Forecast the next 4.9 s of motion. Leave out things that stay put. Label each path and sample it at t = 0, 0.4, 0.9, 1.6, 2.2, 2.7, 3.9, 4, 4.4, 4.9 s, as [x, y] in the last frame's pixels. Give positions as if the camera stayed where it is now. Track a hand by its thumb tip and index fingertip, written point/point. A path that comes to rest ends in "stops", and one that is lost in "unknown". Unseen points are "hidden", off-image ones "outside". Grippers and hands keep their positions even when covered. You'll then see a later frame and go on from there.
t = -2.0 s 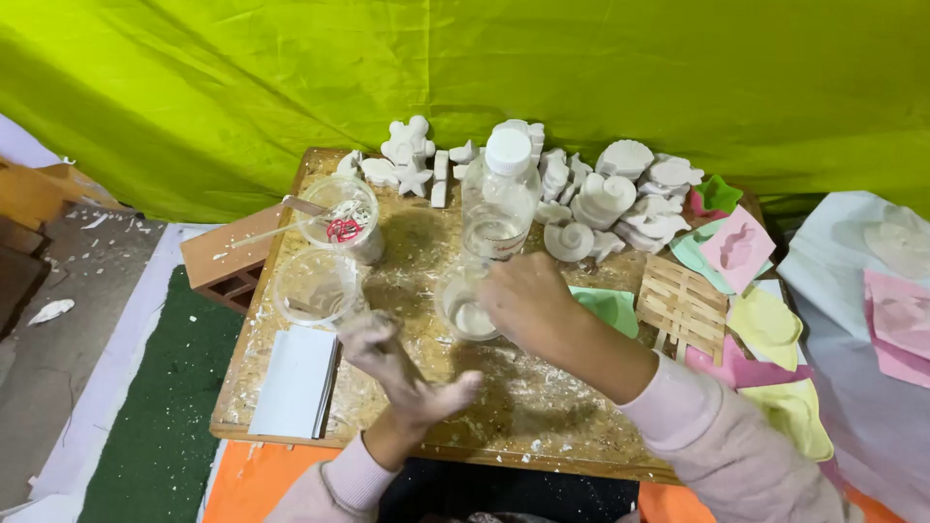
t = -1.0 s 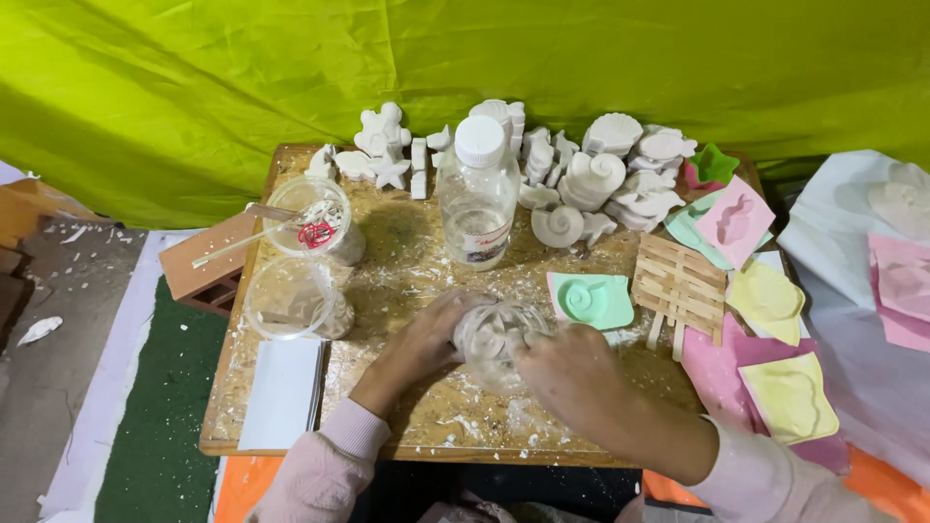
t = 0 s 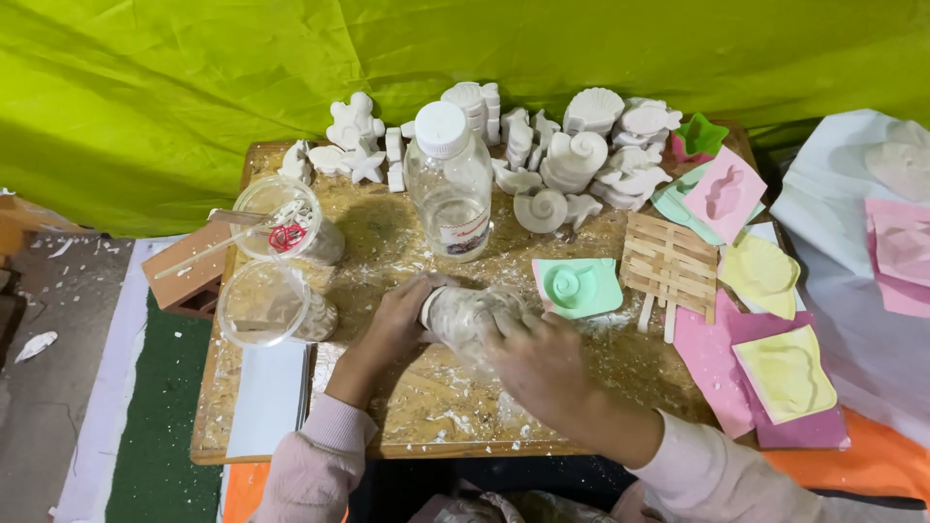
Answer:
wooden stirring stick: hidden hidden hidden hidden [481, 321] hidden hidden hidden [446, 329] hidden
right hand: [500, 326]/[483, 313] [495, 323]/[483, 317] [504, 326]/[500, 326] [488, 320]/[481, 323] [515, 347]/[511, 352] [515, 328]/[513, 336] [486, 357]/[460, 345] [479, 337]/[474, 323] [478, 338]/[473, 344] [479, 325]/[472, 325]

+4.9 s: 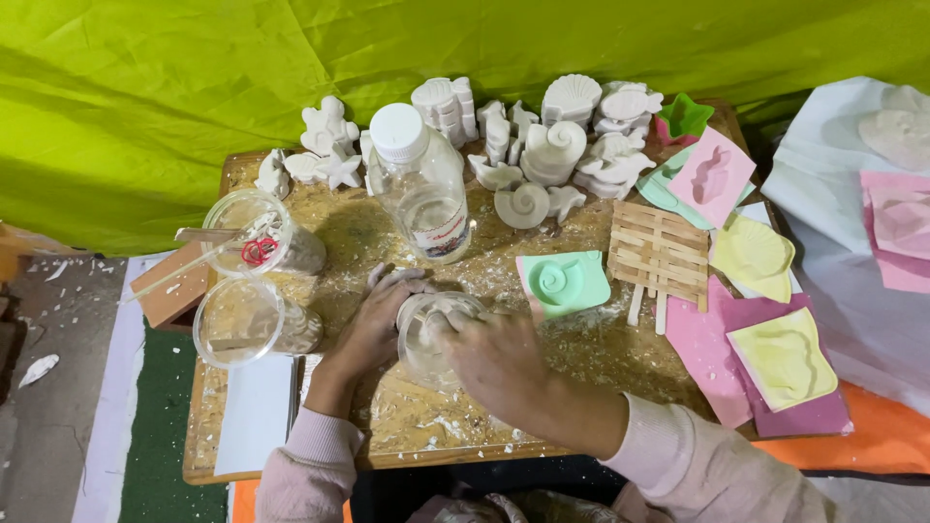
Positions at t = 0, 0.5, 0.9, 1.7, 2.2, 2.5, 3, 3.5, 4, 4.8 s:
right hand: [456, 328]/[450, 328] [436, 341]/[432, 344] [450, 313]/[451, 321] [487, 346]/[486, 350] [465, 356]/[466, 366] [447, 336]/[445, 342] [456, 347]/[451, 347] [488, 366]/[478, 355] [469, 333]/[465, 332] [460, 315]/[461, 317]

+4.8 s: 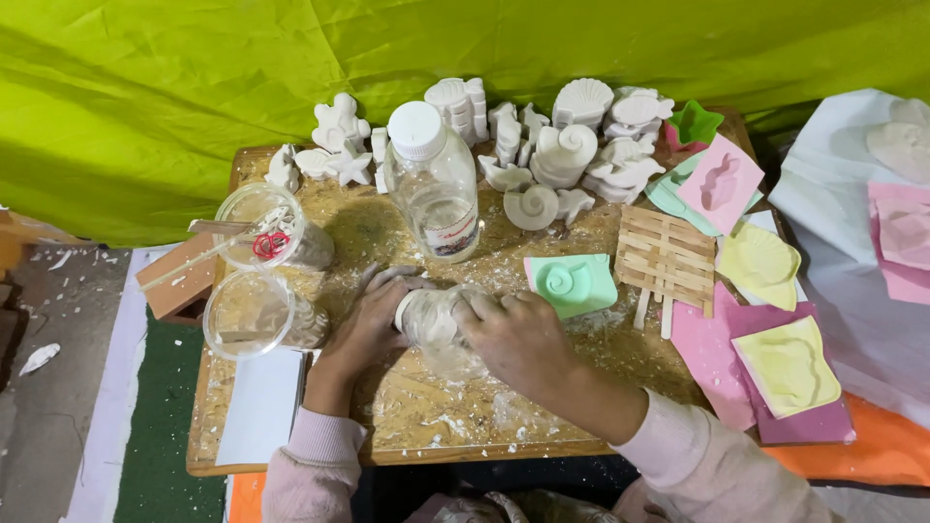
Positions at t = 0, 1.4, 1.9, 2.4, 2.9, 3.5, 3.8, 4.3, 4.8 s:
right hand: [469, 312]/[470, 314] [464, 327]/[457, 323] [454, 322]/[448, 316] [452, 323]/[448, 317] [474, 322]/[471, 318] [460, 339]/[452, 334] [481, 334]/[484, 341] [476, 328]/[475, 329] [470, 323]/[462, 315]

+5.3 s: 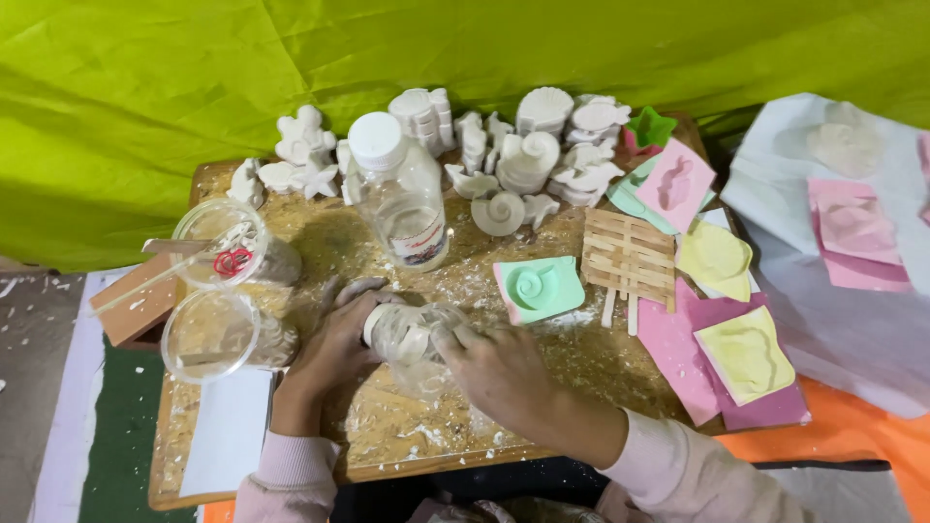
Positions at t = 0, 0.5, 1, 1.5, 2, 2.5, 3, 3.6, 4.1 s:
clear plastic mixing cup with plaster: [411, 343] [415, 343] [413, 344] [411, 340] [413, 346] [409, 344] [363, 338] [370, 338] [353, 358]
wooden stirring stick: hidden [434, 344] [434, 344] [434, 344] [434, 344] [431, 342] [393, 355] [402, 340] [382, 367]
pink silicone mold: [676, 185] [674, 180] [655, 197] [617, 249] stops
mint green snail shell mold: [539, 289] [539, 289] [539, 289] [535, 279] [598, 223] [589, 225] stops
mint green seahorse mold: [635, 196] [635, 196] [635, 196] [635, 196] [635, 196] [683, 182] [464, 353] [428, 379] [428, 379]
left hand: [402, 352]/[400, 303] [395, 351]/[400, 305] [399, 357]/[396, 300] [394, 359]/[390, 303] [402, 365]/[396, 306] [398, 357]/[387, 308] [320, 398]/[341, 312] [288, 333]/[350, 320] [272, 318]/[339, 314]
right hand: [446, 338]/[446, 324] [646, 230]/[697, 127] [624, 233]/[682, 137] [530, 325]/[540, 310] [636, 214]/[636, 206] [722, 167]/[722, 176] [497, 327]/[497, 325] [200, 305]/[211, 288] [136, 338]/[155, 346]

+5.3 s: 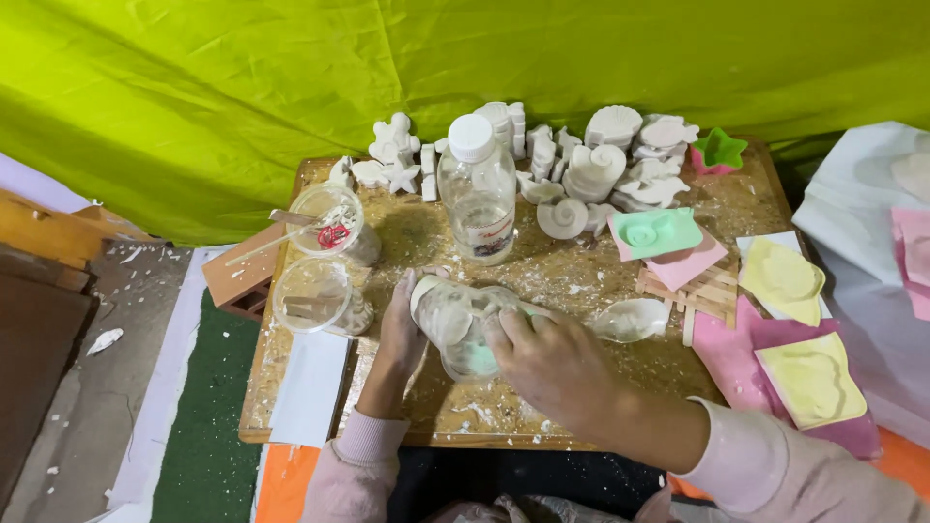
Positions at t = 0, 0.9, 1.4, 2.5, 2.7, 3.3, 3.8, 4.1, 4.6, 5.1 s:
clear plastic mixing cup with plaster: [464, 323] [474, 301] [473, 311] [469, 309] [463, 312] [465, 317] [471, 317] [468, 317] [461, 313] [458, 297]
wooden stirring stick: [480, 314] [481, 311] [481, 310] [499, 305] [496, 311] [494, 318] [505, 304] [512, 304] [511, 321] [464, 272]
clear plastic spoon: [603, 321] [616, 302] [603, 325] [652, 327] [659, 330] [661, 327] [646, 335] [665, 337] [673, 327] [542, 268]
left hand: [412, 270]/[446, 275] [434, 244]/[448, 252] [443, 246]/[462, 254] [430, 249]/[443, 256] [425, 250]/[443, 257] [418, 260]/[450, 278] [418, 266]/[439, 283] [413, 269]/[432, 285] [407, 267]/[429, 283] [401, 265]/[427, 273]
right hand: [511, 332]/[505, 331] [518, 307]/[519, 312] [502, 332]/[499, 335] [538, 324]/[531, 320] [536, 330]/[532, 324] [524, 355]/[526, 331] [534, 311]/[537, 321] [546, 315]/[557, 324] [576, 354]/[544, 336] [515, 285]/[505, 268]

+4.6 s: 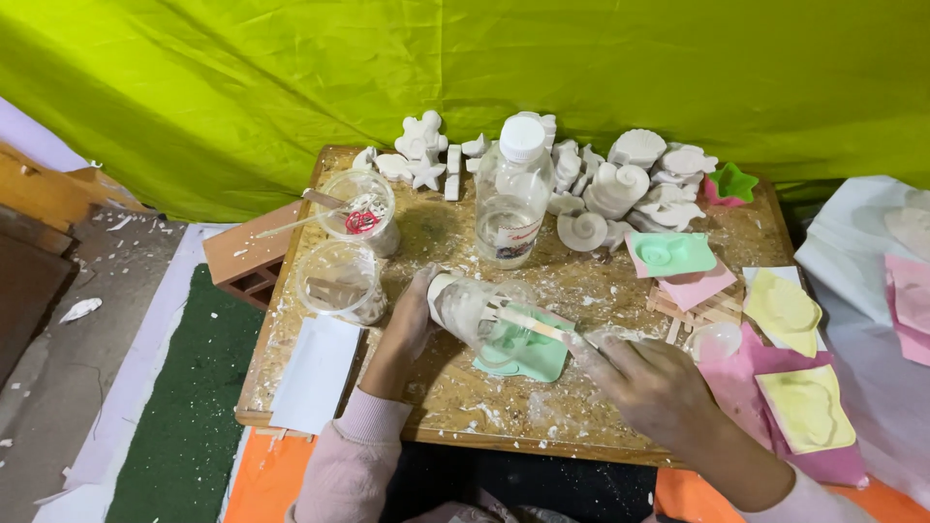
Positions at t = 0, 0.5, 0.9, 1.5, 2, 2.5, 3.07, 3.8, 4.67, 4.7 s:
clear plastic mixing cup with plaster: [480, 314] [477, 299] [472, 295] [466, 291] [475, 296] [474, 301] [500, 295] [499, 293] [503, 299] [503, 300]
wooden stirring stick: [535, 325] [510, 269] [334, 257] hidden hidden hidden hidden hidden hidden hidden
clear plastic spoon: [702, 344] [587, 274] [482, 209] [517, 282] [535, 319] [666, 325] [556, 319] [542, 314] [534, 314] [534, 315]
left hand: [431, 262]/[451, 282] [424, 260]/[448, 271] [423, 249]/[441, 258] [420, 253]/[442, 260] [427, 244]/[465, 262] [422, 241]/[458, 260] [441, 233]/[471, 243] [439, 250]/[465, 254] [466, 243]/[482, 255] [466, 244]/[481, 256]
right hand: [600, 363]/[572, 342] [577, 285]/[567, 268] [358, 238]/[381, 255] [575, 317]/[578, 306] [552, 332]/[554, 326] [709, 317]/[669, 331] [591, 339]/[577, 319] [567, 330]/[546, 318] [556, 331]/[549, 326] [556, 331]/[549, 326]

